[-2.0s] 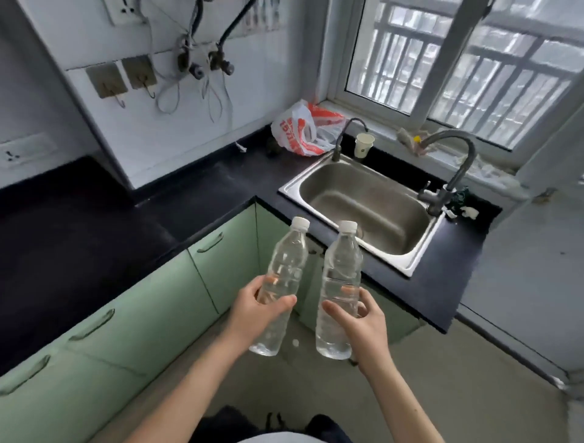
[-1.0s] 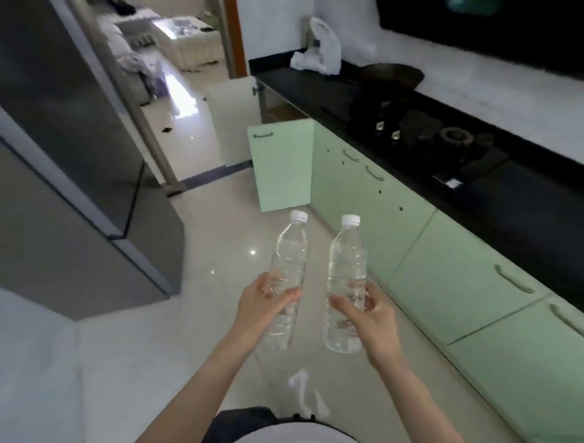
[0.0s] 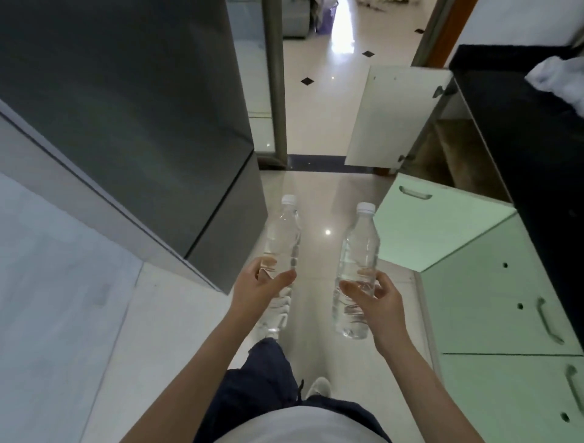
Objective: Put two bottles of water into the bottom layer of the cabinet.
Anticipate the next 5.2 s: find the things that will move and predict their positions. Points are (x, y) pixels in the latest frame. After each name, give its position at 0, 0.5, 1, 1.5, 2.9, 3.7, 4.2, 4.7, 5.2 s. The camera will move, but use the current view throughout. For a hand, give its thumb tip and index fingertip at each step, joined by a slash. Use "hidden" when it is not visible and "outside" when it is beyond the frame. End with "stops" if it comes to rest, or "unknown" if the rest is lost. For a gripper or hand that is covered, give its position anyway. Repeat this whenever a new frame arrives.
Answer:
clear water bottle with white cap: (280, 265) (297, 115) (351, 72) (411, 62) (418, 209) (423, 210) (423, 205) (424, 206) (425, 193)
clear water bottle with white cap: (357, 271) (353, 126) (394, 79) (443, 81) (427, 228) (426, 230) (432, 229) (439, 230) (439, 230)
left hand: (294, 272)/(281, 266) (303, 119)/(299, 113) (357, 72)/(352, 73) (415, 63)/(413, 65) (415, 210)/(418, 210) (421, 210)/(422, 211) (422, 204)/(424, 208) (422, 205)/(424, 207) (424, 192)/(425, 194)
right hand: (340, 286)/(354, 275) (338, 133)/(352, 131) (381, 83)/(392, 83) (431, 77)/(440, 85) (425, 221)/(426, 230) (422, 227)/(425, 232) (429, 228)/(432, 230) (436, 227)/(442, 230) (431, 213)/(440, 215)

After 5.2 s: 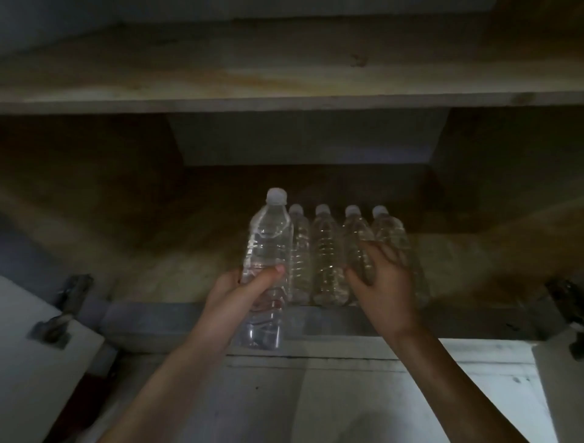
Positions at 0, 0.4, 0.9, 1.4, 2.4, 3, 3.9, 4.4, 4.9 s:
clear water bottle with white cap: (269, 269) (199, 269) (222, 272) (223, 275) (224, 253) hidden hidden hidden hidden
left hand: (287, 270)/(281, 270) (213, 265)/(206, 273) (226, 264)/(220, 278) (212, 304)/(209, 278) (215, 287)/(214, 270) unknown
right hand: (346, 266)/(354, 243) (280, 284)/(285, 262) (279, 287)/(283, 266) (278, 288)/(283, 265) (285, 284)/(293, 264) unknown

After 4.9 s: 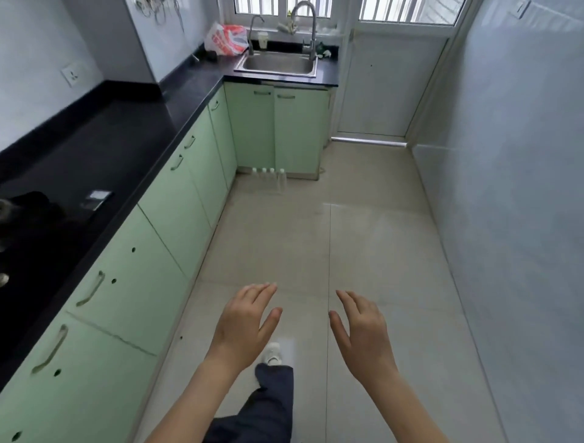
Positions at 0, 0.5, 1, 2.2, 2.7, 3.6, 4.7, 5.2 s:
clear water bottle with white cap: (255, 180) (255, 180) (255, 180) (255, 180) (255, 180) (254, 180) (259, 120) (247, 29)
clear water bottle with white cap: (282, 181) (282, 181) (282, 181) (282, 181) (282, 181) (282, 180) (283, 110) (273, 27)
left hand: (278, 307)/(274, 289) (273, 150)/(271, 147) (289, 99)/(283, 105) (268, 160)/(265, 161) (264, 191)/(260, 191) (260, 187)/(253, 183) (270, 131)/(261, 132) (258, 49)/(247, 40)
right hand: (335, 311)/(339, 296) (319, 151)/(324, 151) (316, 103)/(317, 106) (286, 156)/(288, 156) (280, 188)/(284, 182) (278, 187)/(282, 182) (280, 121)/(284, 120) (270, 46)/(271, 36)

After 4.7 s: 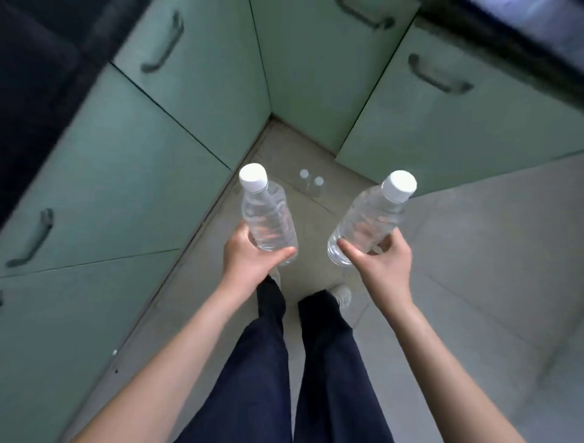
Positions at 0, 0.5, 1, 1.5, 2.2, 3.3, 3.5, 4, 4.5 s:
clear water bottle with white cap: (267, 216) hidden hidden hidden hidden hidden hidden hidden outside
clear water bottle with white cap: (370, 220) hidden hidden hidden hidden hidden hidden hidden outside

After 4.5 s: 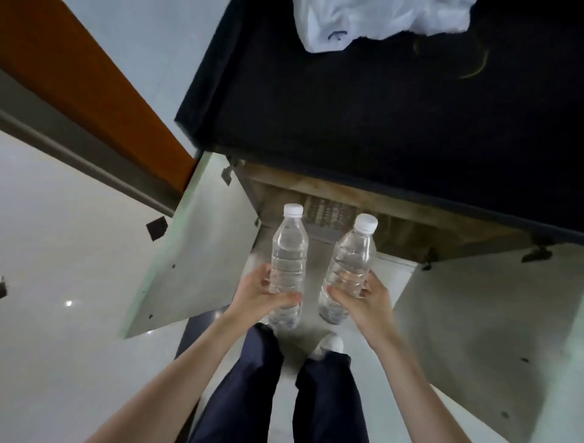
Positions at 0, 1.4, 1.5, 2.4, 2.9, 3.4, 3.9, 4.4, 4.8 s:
clear water bottle with white cap: (288, 268) (307, 214) (309, 212) (315, 214) (315, 212) (315, 210) (321, 212) (321, 212) hidden
clear water bottle with white cap: (348, 269) (326, 223) (327, 221) (327, 219) (328, 217) (328, 214) (331, 208) (331, 208) hidden
left hand: (299, 299)/(289, 277) (313, 219)/(311, 217) (316, 216)/(312, 215) (316, 221)/(313, 208) (316, 223)/(313, 206) (317, 221)/(314, 207) (306, 241)/(303, 234) (357, 264)/(347, 243) outside/(541, 297)
right hand: (328, 289)/(342, 272) (323, 222)/(325, 223) (325, 219)/(327, 221) (324, 226)/(333, 215) (322, 229)/(337, 208) (324, 225)/(337, 205) (327, 242)/(335, 235) (402, 266)/(406, 254) outside

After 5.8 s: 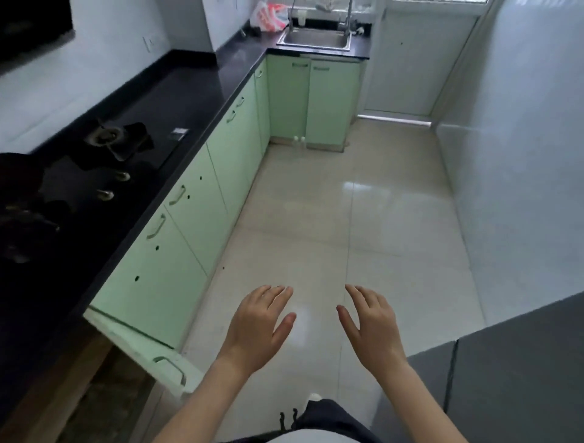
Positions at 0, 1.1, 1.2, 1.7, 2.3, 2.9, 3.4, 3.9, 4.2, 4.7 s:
clear water bottle with white cap: (296, 145) (296, 145) (296, 145) (296, 145) (296, 145) (296, 145) (294, 145) (293, 143) (290, 123) (291, 30)
clear water bottle with white cap: (303, 146) (303, 146) (303, 146) (303, 146) (303, 146) (303, 146) (302, 150) (304, 147) (305, 128) (308, 38)
left hand: (291, 312)/(288, 293) (299, 95)/(297, 97) (298, 95)/(297, 99) (296, 52)/(294, 57) (290, 73)/(288, 74) (290, 149)/(288, 149) (296, 154)/(293, 147) (295, 152)/(292, 147) (292, 134)/(288, 129) (294, 48)/(289, 43)
right hand: (341, 306)/(349, 291) (328, 101)/(333, 103) (327, 97)/(332, 101) (322, 55)/(325, 58) (309, 76)/(315, 78) (306, 148)/(310, 146) (300, 155)/(304, 148) (300, 152)/(304, 149) (300, 132)/(304, 130) (303, 45)/(309, 37)

